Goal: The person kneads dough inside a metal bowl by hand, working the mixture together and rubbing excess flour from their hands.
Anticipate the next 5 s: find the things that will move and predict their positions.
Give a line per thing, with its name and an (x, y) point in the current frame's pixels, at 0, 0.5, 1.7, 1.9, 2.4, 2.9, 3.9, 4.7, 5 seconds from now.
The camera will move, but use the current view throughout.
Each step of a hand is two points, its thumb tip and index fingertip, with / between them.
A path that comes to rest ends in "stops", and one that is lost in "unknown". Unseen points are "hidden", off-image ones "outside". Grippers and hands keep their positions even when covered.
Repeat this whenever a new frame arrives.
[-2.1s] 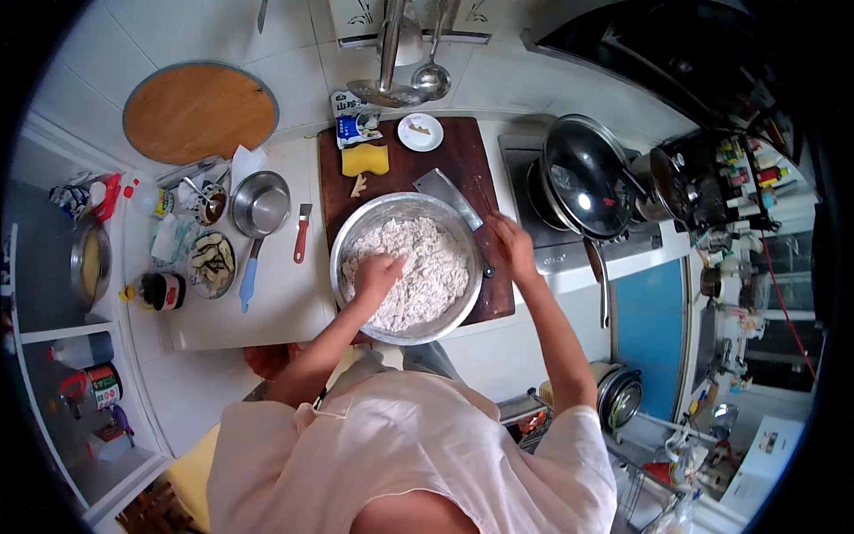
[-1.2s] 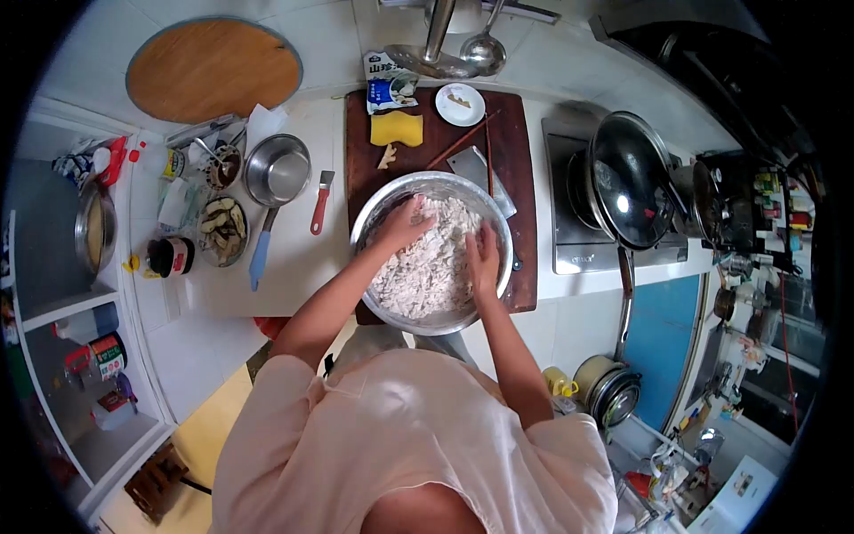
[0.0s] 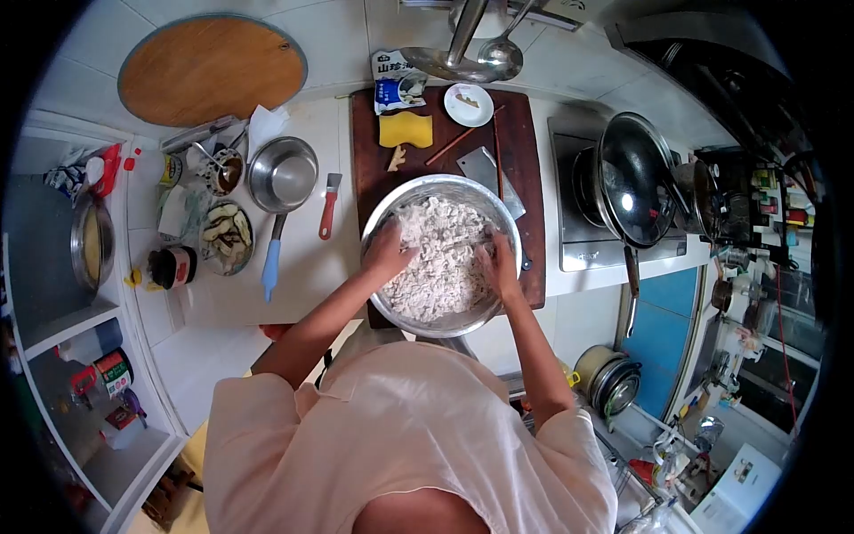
left hand: (416, 249)/(400, 218) (426, 269)/(428, 244) (444, 218)/(427, 207) (431, 289)/(429, 249) (430, 231)/(437, 218) (414, 258)/(398, 224) (433, 225)/(433, 209) (429, 254)/(434, 233) (431, 225)/(431, 217)
right hand: (480, 246)/(486, 231) (456, 280)/(461, 261) (463, 214)/(454, 212) (455, 266)/(458, 252) (454, 218)/(459, 218) (469, 209)/(469, 204) (446, 209)/(452, 211) (442, 241)/(445, 239) (445, 212)/(448, 215)

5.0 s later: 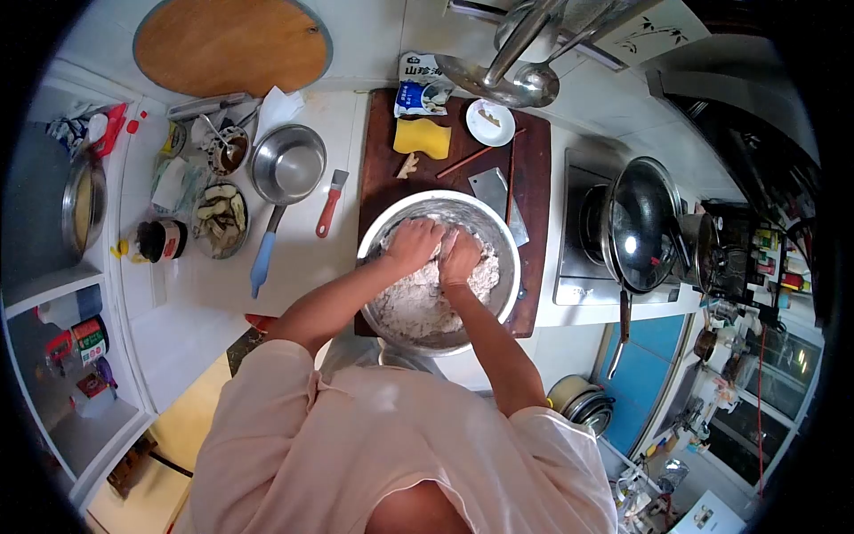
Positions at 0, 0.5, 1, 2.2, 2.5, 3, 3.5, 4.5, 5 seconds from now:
left hand: (433, 240)/(434, 232) (413, 310)/(419, 300) (421, 258)/(427, 241) (469, 236)/(464, 241) (429, 301)/(451, 272) (453, 241)/(458, 229) (432, 300)/(449, 270) (432, 327)/(447, 301) (432, 265)/(436, 249)
right hand: (450, 230)/(452, 233) (436, 270)/(441, 265) (434, 251)/(438, 245) (495, 241)/(479, 239) (463, 289)/(471, 277) (476, 240)/(480, 235) (454, 287)/(456, 281) (454, 274)/(458, 270) (461, 246)/(461, 251)

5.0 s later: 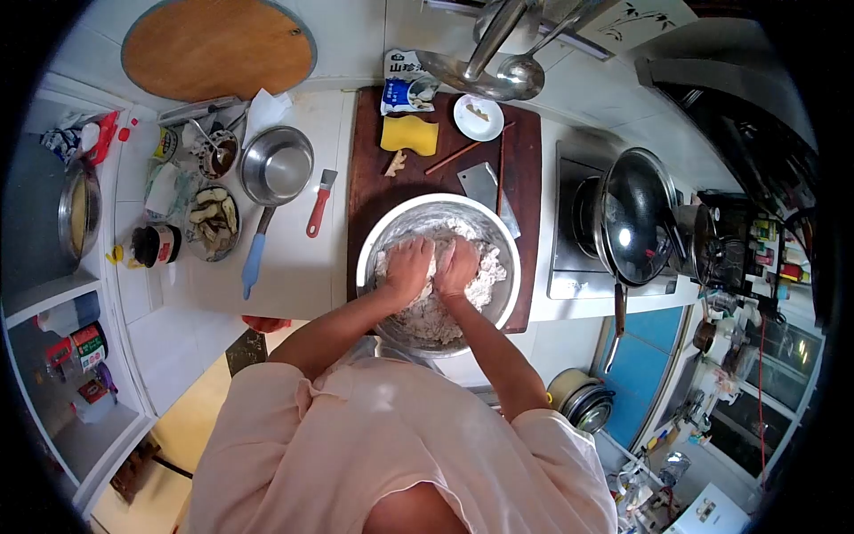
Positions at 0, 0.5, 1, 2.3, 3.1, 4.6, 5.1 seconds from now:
large metal mixing bowl: (439, 274) (437, 282) (438, 276) (433, 265) (431, 255) stops
shaggy white dough: (436, 279) (438, 286) (435, 277) (439, 260) (431, 258) (430, 267) (428, 258)
left hand: (422, 262)/(426, 246) (418, 304)/(429, 277) (415, 279)/(419, 265) (435, 253)/(451, 236) (433, 208)/(419, 195) (413, 302)/(433, 272) (422, 234)/(423, 224)
right hand: (451, 242)/(451, 247) (449, 253)/(452, 257) (438, 264)/(440, 258) (438, 281)/(443, 271) (477, 215)/(477, 217) (442, 248)/(440, 241) (440, 225)/(443, 228)

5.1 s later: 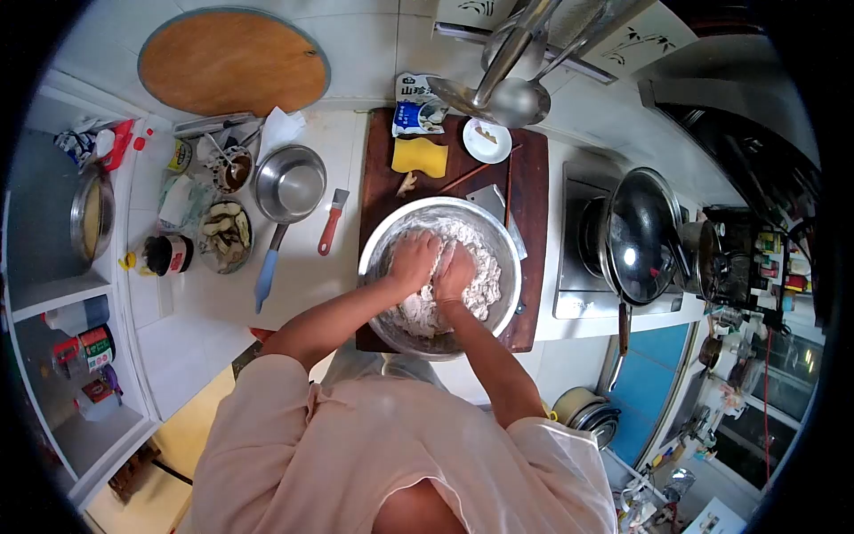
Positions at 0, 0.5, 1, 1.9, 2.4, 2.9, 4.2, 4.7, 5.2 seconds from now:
shaggy white dough: (436, 278) (442, 288) (441, 275) (435, 281) (435, 275) (445, 289) (450, 290) (442, 291) (447, 280)
left hand: (430, 254)/(431, 245) (425, 297)/(435, 281) (435, 267)/(431, 253) (412, 309)/(417, 291) (407, 257)/(406, 248) (413, 299)/(402, 264) (451, 281)/(435, 247) (467, 272)/(469, 240) (437, 269)/(451, 249)
right hand: (448, 246)/(451, 249) (455, 252)/(455, 259) (439, 260)/(444, 255) (433, 292)/(438, 282) (435, 239)/(433, 241) (441, 289)/(443, 272) (490, 297)/(499, 283) (495, 260)/(485, 256) (463, 265)/(464, 261)

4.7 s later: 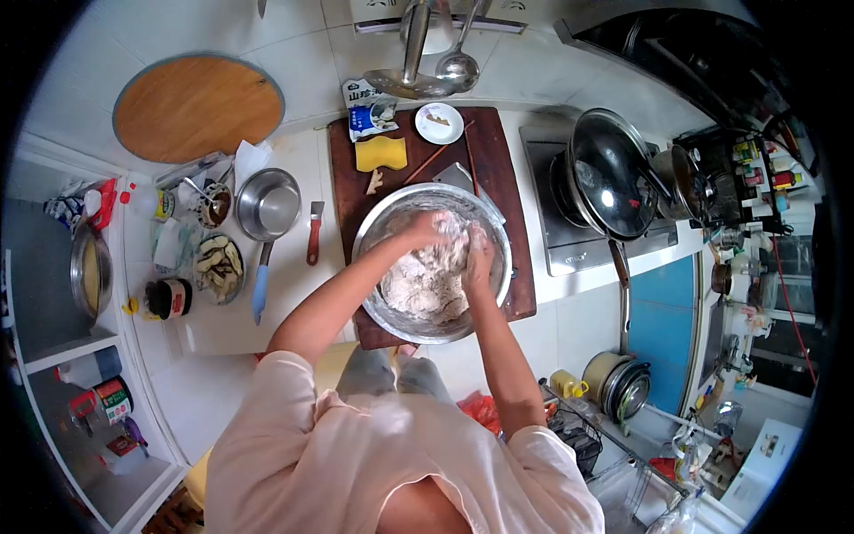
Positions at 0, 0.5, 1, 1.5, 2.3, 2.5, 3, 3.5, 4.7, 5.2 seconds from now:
left hand: (448, 244)/(444, 216) (419, 250)/(428, 228) (420, 264)/(430, 240) (420, 261)/(420, 247) (414, 298)/(420, 263) (416, 266)/(415, 251) (411, 233)/(411, 229) (417, 289)/(421, 267) (406, 275)/(407, 261) (407, 251)/(396, 236)
right hand: (473, 228)/(463, 228) (442, 239)/(443, 237) (456, 222)/(452, 228) (432, 251)/(435, 248) (431, 258)/(434, 248) (424, 254)/(427, 251) (427, 214)/(430, 220) (429, 267)/(432, 263) (426, 265)/(429, 259) (421, 217)/(423, 219)

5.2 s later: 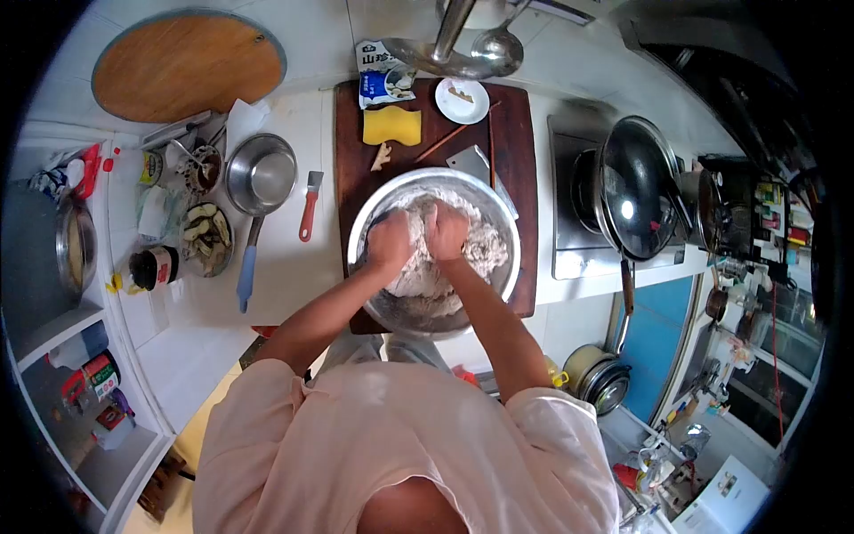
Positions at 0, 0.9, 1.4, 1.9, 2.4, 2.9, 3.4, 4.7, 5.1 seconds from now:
large metal mixing bowl: (434, 254) (426, 247) (409, 289) (433, 251) stops
shaggy white dough: (430, 251) (424, 249) (406, 292) (430, 258) (430, 251) (426, 250) (432, 254) (422, 262) (430, 252)
left hand: (409, 238)/(399, 220) (449, 199)/(421, 184) (404, 275)/(401, 237) (414, 284)/(427, 253) (419, 219)/(423, 199) (417, 278)/(432, 241) (416, 264)/(429, 243) (408, 297)/(421, 276) (429, 233)/(431, 225)
right hand: (430, 206)/(431, 207) (470, 189)/(457, 194) (443, 245)/(443, 236) (456, 248)/(458, 240) (446, 199)/(447, 198) (445, 276)/(446, 263) (452, 199)/(451, 209) (449, 257)/(452, 248) (447, 229)/(450, 224)

